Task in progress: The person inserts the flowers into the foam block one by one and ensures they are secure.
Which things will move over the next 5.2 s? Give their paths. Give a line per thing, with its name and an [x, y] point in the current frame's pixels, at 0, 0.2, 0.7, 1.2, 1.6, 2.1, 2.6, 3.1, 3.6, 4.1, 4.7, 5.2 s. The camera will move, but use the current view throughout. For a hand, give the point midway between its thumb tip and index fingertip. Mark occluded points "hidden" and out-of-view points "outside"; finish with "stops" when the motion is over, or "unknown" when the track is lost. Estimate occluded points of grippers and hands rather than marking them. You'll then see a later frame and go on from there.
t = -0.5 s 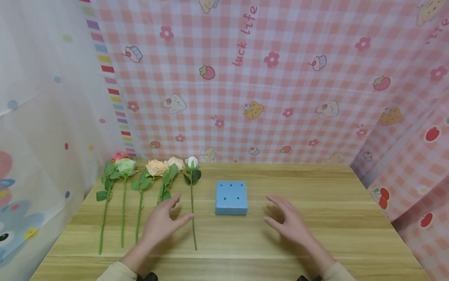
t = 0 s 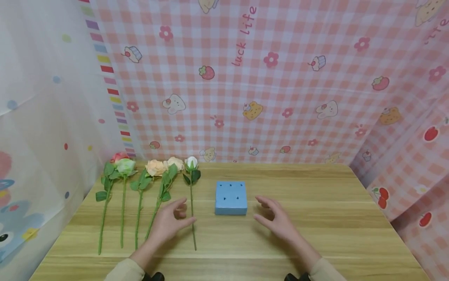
white rose: [192, 189] [192, 189] [192, 189] [192, 189] [192, 188] [197, 188] [196, 188] [200, 183] [202, 165] [216, 146] [231, 135] [239, 133]
left hand: [192, 205] [193, 207] [195, 209] [196, 209] [195, 208] [194, 208] [194, 208] [197, 205] [202, 190] [213, 176] [227, 165] [235, 162]
right hand: [253, 203] [249, 202] [243, 199] [241, 197] stops

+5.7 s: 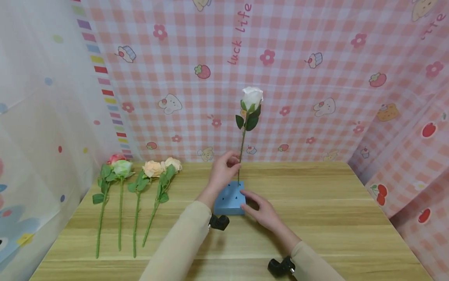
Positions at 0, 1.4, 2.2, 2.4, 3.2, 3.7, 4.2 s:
white rose: [244, 131] [249, 142] stops
left hand: [239, 159] [242, 166] [241, 171] [241, 171] [239, 174] [235, 179] [232, 187]

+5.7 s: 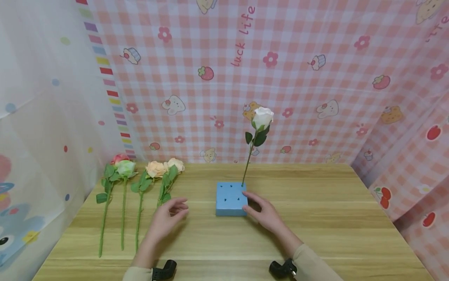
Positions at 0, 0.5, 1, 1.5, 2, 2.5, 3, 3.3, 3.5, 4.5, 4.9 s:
peach rose: [166, 188] [166, 188] [166, 188] [166, 188] [166, 188] [165, 188] [167, 187] [168, 185] [170, 182] [184, 166] [197, 159]
left hand: [188, 202] [167, 200] [152, 200] [154, 205] [158, 211] [158, 213] [159, 211] [161, 209] [163, 207] [182, 196] [193, 191]

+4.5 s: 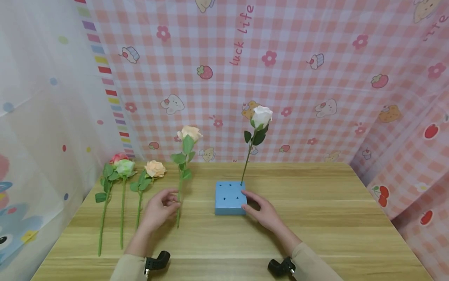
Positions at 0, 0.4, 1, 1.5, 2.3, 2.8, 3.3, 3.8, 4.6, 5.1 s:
peach rose: [183, 165] [196, 158] [211, 150] [220, 143] [231, 136] [233, 140] [235, 143] [235, 147] stops
left hand: [181, 195] [193, 190] [206, 183] [216, 175] [226, 166] [229, 165] [230, 166] [230, 170] stops

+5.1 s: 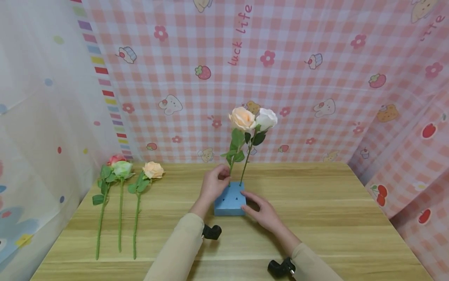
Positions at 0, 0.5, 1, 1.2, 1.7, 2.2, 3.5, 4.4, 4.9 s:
left hand: [230, 173] [230, 175] [229, 177] [229, 177] [225, 182] [212, 190] [148, 195] [106, 205] [105, 210]

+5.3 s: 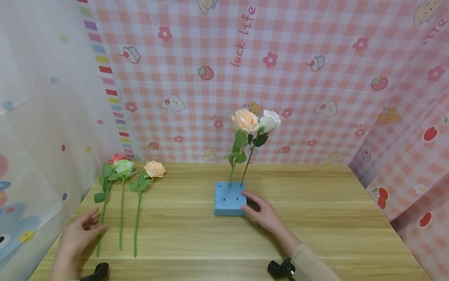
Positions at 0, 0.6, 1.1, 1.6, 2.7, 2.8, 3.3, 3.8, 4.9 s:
red-pink rose: [108, 190] [108, 191] [108, 191] [108, 190] [100, 176] [100, 172] [118, 156] [139, 150] [186, 137]
left hand: [108, 214] [108, 216] [107, 215] [107, 216] [109, 207] [109, 205] [127, 195] [154, 190] [194, 180]

